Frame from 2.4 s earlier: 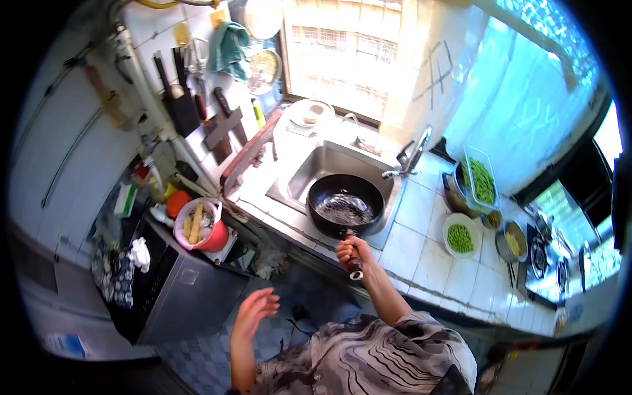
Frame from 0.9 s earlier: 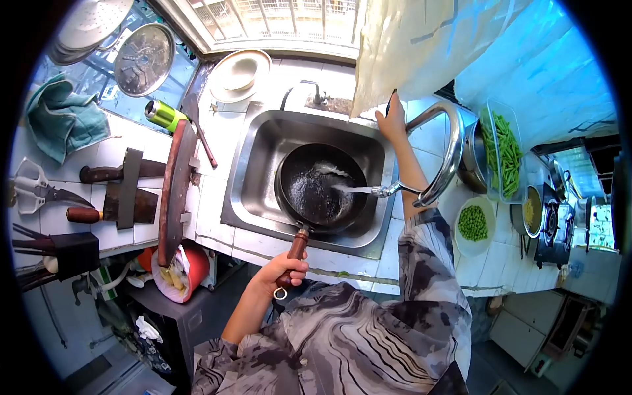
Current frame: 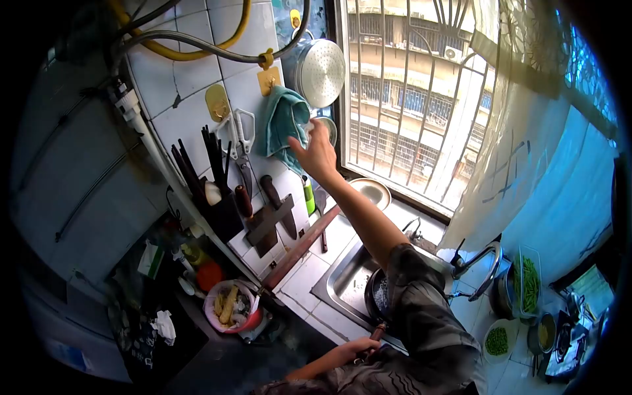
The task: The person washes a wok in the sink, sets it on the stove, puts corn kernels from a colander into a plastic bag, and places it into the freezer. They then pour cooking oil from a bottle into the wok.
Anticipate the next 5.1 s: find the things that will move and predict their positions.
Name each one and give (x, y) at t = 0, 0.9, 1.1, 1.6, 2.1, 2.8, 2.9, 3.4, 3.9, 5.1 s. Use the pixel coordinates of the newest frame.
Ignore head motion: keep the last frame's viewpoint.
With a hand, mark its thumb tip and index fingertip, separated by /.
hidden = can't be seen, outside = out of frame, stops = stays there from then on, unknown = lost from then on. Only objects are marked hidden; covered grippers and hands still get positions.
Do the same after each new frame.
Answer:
black wok with wooden handle: (378, 296) (406, 290) (412, 287) (398, 284) (398, 283) (416, 289) stops
teal dishcloth: (284, 123) (402, 298) (400, 300) hidden hidden (409, 285) (398, 275) (404, 294) (384, 318) (381, 300)
left hand: (381, 347)/(378, 348) (394, 345)/(389, 342) (398, 344)/(394, 340) (372, 338)/(368, 330) (372, 341)/(368, 332) (397, 340)/(392, 334) (395, 340)/(390, 335) (393, 341)/(388, 336) (392, 343)/(388, 337) (390, 347)/(387, 340)
right hand: (293, 141)/(314, 121) (411, 292)/(414, 288) (411, 297)/(415, 294) (401, 282)/(396, 278) (398, 281)/(394, 277) (405, 283)/(409, 279) (399, 272)/(402, 267) (407, 300)/(407, 293) (394, 322)/(388, 323) (392, 293)/(383, 292)

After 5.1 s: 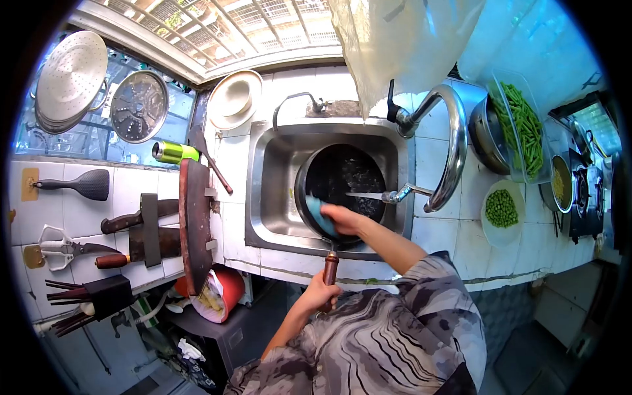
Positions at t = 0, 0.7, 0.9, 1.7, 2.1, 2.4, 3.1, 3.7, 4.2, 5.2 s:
teal dishcloth: (319, 213) (360, 181) (335, 225) (322, 178) (353, 215) (356, 207) (362, 190) (326, 205) (323, 198) (333, 222)
right hand: (318, 209)/(308, 212) (364, 205)/(364, 194) (330, 230)/(330, 230) (315, 188)/(320, 175) (360, 220)/(354, 210) (342, 173)/(343, 166) (345, 210)/(346, 199) (318, 199)/(328, 177) (321, 200)/(328, 174) (331, 232)/(333, 225)

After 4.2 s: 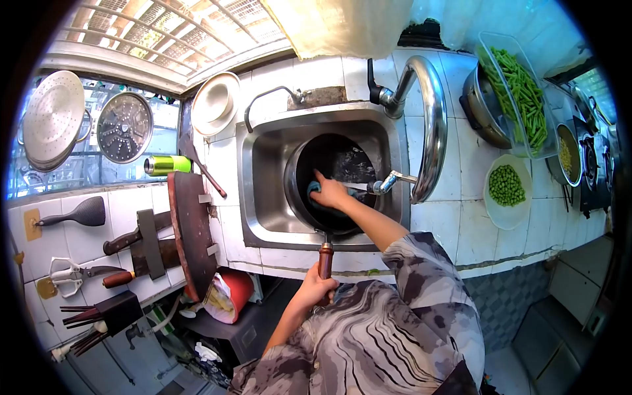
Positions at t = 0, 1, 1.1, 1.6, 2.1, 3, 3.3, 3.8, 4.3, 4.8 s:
black wok with wooden handle: (330, 185) (326, 186) (327, 186) (325, 184) (323, 185) (324, 186) (321, 187) (327, 183) (330, 184) (307, 186)
teal dishcloth: (315, 192) (327, 215) (340, 212) (327, 214) (328, 170) (301, 188) (336, 214) (312, 150) (318, 204) (312, 227)
left hand: (337, 282)/(332, 267) (333, 279)/(327, 269) (336, 280)/(329, 270) (340, 278)/(332, 267) (337, 280)/(330, 267) (337, 280)/(332, 269) (334, 278)/(328, 270) (336, 279)/(330, 267) (342, 279)/(336, 269) (315, 281)/(304, 272)
right hand: (312, 194)/(317, 166) (326, 226)/(329, 218) (340, 215)/(345, 199) (325, 221)/(327, 209) (328, 173)/(331, 161) (290, 167)/(281, 173) (339, 220)/(340, 206) (308, 148)/(316, 141) (298, 183)/(292, 193) (279, 191)/(272, 197)

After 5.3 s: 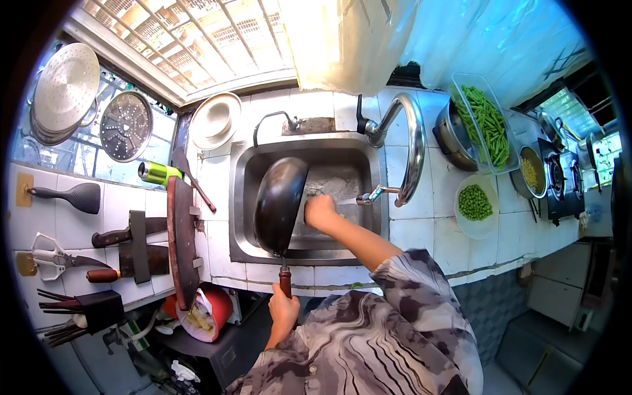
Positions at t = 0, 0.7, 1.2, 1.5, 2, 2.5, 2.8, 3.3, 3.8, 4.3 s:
black wok with wooden handle: (281, 206) (265, 212) (268, 223) (268, 232) (249, 236) (255, 246) (247, 240) (268, 217) (287, 219) (315, 213)
teal dishcloth: hidden hidden (312, 129) (256, 129) (165, 156) (40, 198) (51, 185) stops
black faucet lever: (360, 113) (368, 101) (366, 111) (365, 117) (365, 117) (365, 117) (365, 117) (365, 117) (365, 117) (363, 102)
left hand: (292, 296)/(282, 289) (287, 305)/(275, 298) (288, 309)/(275, 301) (286, 313)/(274, 305) (278, 315)/(267, 306) (277, 314)/(267, 305) (276, 313)/(266, 304) (279, 315)/(270, 305) (304, 311)/(297, 300) (320, 313)/(317, 304)
right hand: (312, 215)/(314, 213) (364, 122)/(366, 111) (300, 110)/(310, 108) (255, 80)/(274, 74) (104, 97)/(101, 123) (26, 214)/(22, 206) (49, 214)/(47, 203) (162, 274)/(149, 260) (376, 185)/(372, 169) (344, 107)/(363, 92)

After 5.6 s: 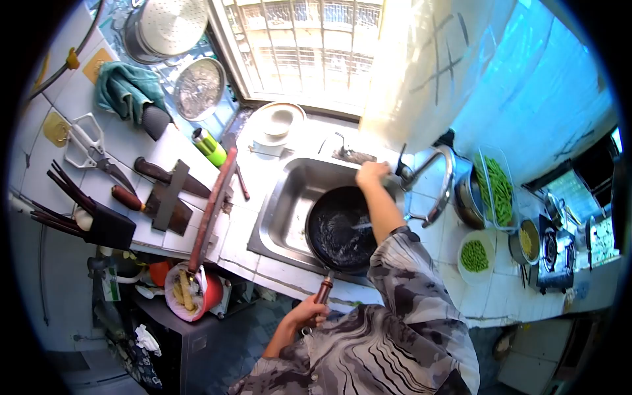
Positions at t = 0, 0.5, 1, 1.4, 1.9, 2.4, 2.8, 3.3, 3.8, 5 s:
black wok with wooden handle: (342, 230) (345, 228) (334, 229) (314, 214) (323, 219) (331, 231) (322, 213) (329, 243) (410, 324) outside
left hand: (328, 311)/(326, 302) (319, 307)/(318, 301) (316, 300)/(314, 299) (307, 298)/(303, 290) (295, 296)/(288, 287) (307, 307)/(305, 300) (299, 305)/(293, 297) (282, 329)/(278, 324) (328, 377)/(333, 367) outside
right hand: (365, 171)/(371, 171) (395, 160)/(401, 151) (310, 241)/(313, 239) (305, 252)/(316, 247) (289, 270)/(292, 272) (301, 287)/(300, 287) (294, 294)/(292, 286) (280, 320)/(279, 314) (331, 367)/(335, 361) outside

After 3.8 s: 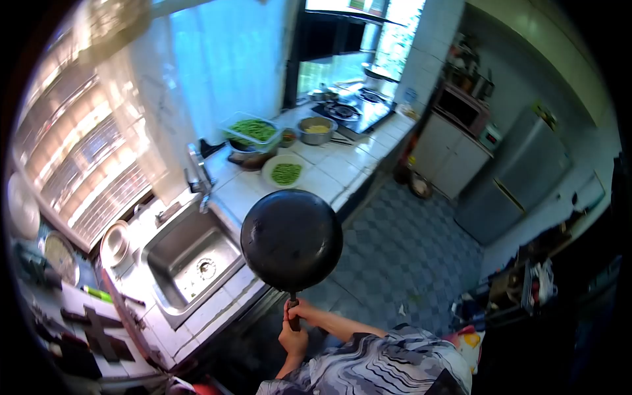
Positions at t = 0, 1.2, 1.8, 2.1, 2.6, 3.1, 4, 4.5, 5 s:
black wok with wooden handle: (291, 240) (472, 208) (446, 123) (412, 96) (386, 87) (380, 86) (377, 89) (377, 89) hidden
left hand: (300, 324)/(289, 314) (439, 220)/(438, 217) (442, 148)/(440, 148) (426, 114)/(426, 114) (405, 97)/(405, 98) (405, 92)/(405, 92) (410, 110)/(411, 111) (442, 193)/(441, 194) (442, 243)/(445, 243)
right hand: (290, 316)/(286, 310) (443, 218)/(443, 216) (436, 141)/(437, 140) (421, 110)/(419, 110) (398, 97)/(399, 98) (397, 93)/(397, 94) (404, 103)/(404, 107) (432, 122)/(432, 124) (400, 236)/(394, 236)

